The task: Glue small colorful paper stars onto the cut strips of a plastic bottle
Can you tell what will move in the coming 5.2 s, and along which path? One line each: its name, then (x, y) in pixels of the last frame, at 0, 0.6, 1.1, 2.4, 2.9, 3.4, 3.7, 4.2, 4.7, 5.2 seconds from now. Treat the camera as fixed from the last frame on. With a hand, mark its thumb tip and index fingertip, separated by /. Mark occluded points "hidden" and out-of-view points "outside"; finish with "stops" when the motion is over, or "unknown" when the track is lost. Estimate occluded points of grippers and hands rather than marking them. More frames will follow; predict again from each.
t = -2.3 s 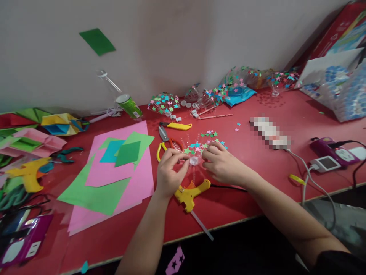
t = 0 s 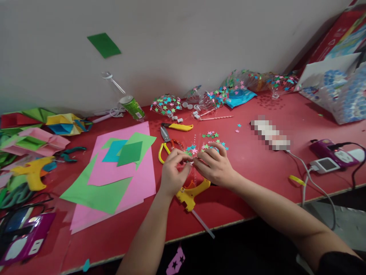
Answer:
yellow hot glue gun: (189, 196) (189, 196) (189, 196) (189, 196) (189, 196) (185, 195) (185, 194) (206, 176) (206, 173) (212, 173)
clear plastic bottle top cut into strips with stars: (192, 161) (192, 161) (192, 161) (191, 161) (185, 155) stops
small pink paper star: hidden hidden hidden hidden (169, 150) (172, 149) (170, 145) (159, 146) hidden hidden
left hand: (189, 161)/(193, 162) (189, 161)/(193, 161) (185, 160)/(191, 159) (177, 153)/(179, 150) (171, 151)/(174, 148) (170, 150)/(174, 147) (167, 149)/(169, 145) (161, 150)/(158, 145) (196, 170)/(192, 164) (201, 168)/(204, 165)
right hand: (197, 162)/(195, 163) (196, 164)/(195, 165) (199, 165)/(195, 160) (201, 165)/(199, 156) (203, 156)/(199, 146) (197, 195)/(188, 192) (195, 193)/(188, 191) (203, 175)/(201, 173) (203, 168)/(204, 170) (208, 169)/(207, 169)

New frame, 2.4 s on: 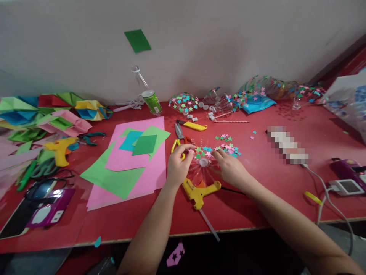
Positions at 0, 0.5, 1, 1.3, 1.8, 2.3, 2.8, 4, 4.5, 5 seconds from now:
yellow hot glue gun: (197, 194) (197, 194) (194, 193) (194, 193) (220, 178) (222, 175) (229, 176) (229, 167) (227, 167) (222, 175)
clear plastic bottle top cut into strips with stars: (204, 161) (199, 154) stops
small pink paper star: hidden (185, 147) (188, 146) (187, 143) (178, 142) hidden hidden (193, 151) stops
left hand: (192, 151)/(195, 148) (187, 149)/(190, 146) (187, 148)/(190, 145) (184, 146)/(186, 142) (180, 146)/(178, 141) (210, 171)/(208, 164) (217, 170)/(220, 167) (190, 152)/(192, 154) stops
right hand: (213, 166)/(211, 157) (218, 158)/(215, 147) (206, 196)/(197, 191) (204, 193)/(198, 190) (219, 176)/(217, 175) (220, 170)/(220, 172) (226, 171)/(224, 172) (217, 173)/(222, 177) (215, 172)/(215, 174) (213, 177)/(221, 179)

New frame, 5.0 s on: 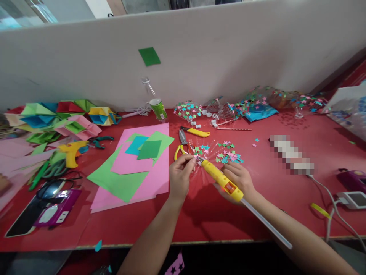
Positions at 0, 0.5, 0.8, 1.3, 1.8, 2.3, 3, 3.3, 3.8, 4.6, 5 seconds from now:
yellow hot glue gun: (224, 182) (226, 183) (224, 186) (207, 215) (211, 197) stops
small pink paper star: (196, 157) (197, 158) (197, 159) (179, 150) (205, 164) (213, 168) hidden hidden hidden hidden hidden
left hand: (194, 158)/(196, 161) (195, 160)/(198, 164) (194, 161)/(197, 165) (176, 152)/(178, 157) (203, 164)/(201, 169) (210, 168)/(206, 170) (192, 154)/(188, 157) (199, 160)/(198, 161) (183, 151)/(182, 163) (187, 155)/(187, 161) (184, 153)/(179, 164)
right hand: (215, 183)/(222, 185) (216, 183)/(221, 185) (221, 181)/(221, 184) (219, 210)/(211, 207) (218, 176)/(215, 176) (220, 175)/(216, 174) (226, 159)/(226, 163) (217, 159)/(216, 163) stops

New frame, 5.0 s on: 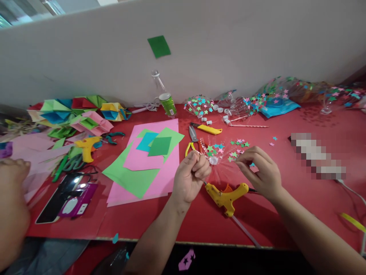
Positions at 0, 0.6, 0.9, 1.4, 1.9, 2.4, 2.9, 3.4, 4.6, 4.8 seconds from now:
left hand: (200, 154)/(194, 165) (204, 158)/(199, 158) (213, 163)/(215, 162) (212, 162)/(215, 158) (215, 164)/(218, 160) (218, 168)/(222, 162) (218, 168)/(222, 165) (217, 168)/(221, 164) (219, 165)/(218, 167) (219, 163)/(218, 167)
right hand: (238, 162)/(237, 164) (238, 162)/(236, 165) (233, 164)/(231, 167) (228, 166)/(226, 168) (227, 164)/(223, 166) (226, 168)/(220, 167) (225, 166)/(221, 166) (225, 168)/(221, 168) (223, 162)/(222, 165) (223, 162)/(221, 165)

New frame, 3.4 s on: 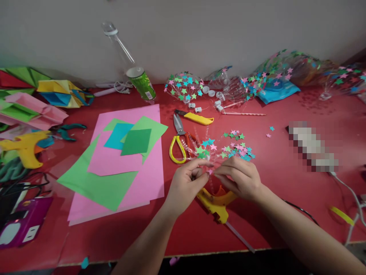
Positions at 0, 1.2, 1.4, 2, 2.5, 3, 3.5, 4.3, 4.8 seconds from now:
left hand: (209, 174)/(213, 168) (211, 170)/(210, 171) (211, 168)/(210, 170) (209, 166)/(207, 168) (210, 165)/(206, 168) (212, 165)/(208, 169) (211, 163)/(207, 169) (198, 164)/(198, 165) (211, 183)/(224, 179)
right hand: (219, 175)/(214, 175) (217, 166)/(215, 169) (217, 166)/(214, 170) (221, 167)/(214, 167) (221, 172)/(214, 171) (222, 171)/(214, 169) (222, 170)/(215, 169) (225, 171)/(217, 165) (223, 183)/(222, 182)

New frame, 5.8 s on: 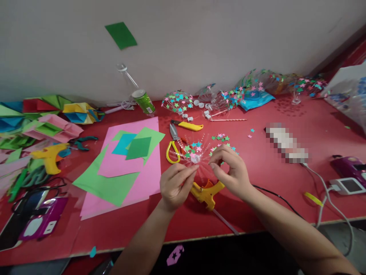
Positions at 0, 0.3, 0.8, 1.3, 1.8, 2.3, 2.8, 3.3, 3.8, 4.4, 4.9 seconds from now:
small blue paper star: hidden hidden hidden hidden hidden hidden hidden (219, 140) (193, 168) (178, 152) (166, 140)
left hand: (192, 172)/(199, 164) (197, 174)/(202, 167) (164, 152)/(161, 164) (171, 152)/(169, 149) (182, 157)/(179, 148) (194, 163)/(192, 146) (187, 160)/(193, 145) (188, 167)/(190, 161) (190, 169)/(193, 174) (175, 154)/(177, 157) (166, 143)/(171, 145)
right hand: (214, 162)/(212, 168) (205, 168)/(204, 176) (228, 139)/(226, 143) (216, 151)/(215, 150) (218, 147)/(218, 146) (222, 153)/(220, 150) (221, 154)/(220, 154) (221, 142)/(219, 148) (208, 176)/(200, 174) (216, 166)/(217, 167) (205, 172)/(204, 172)

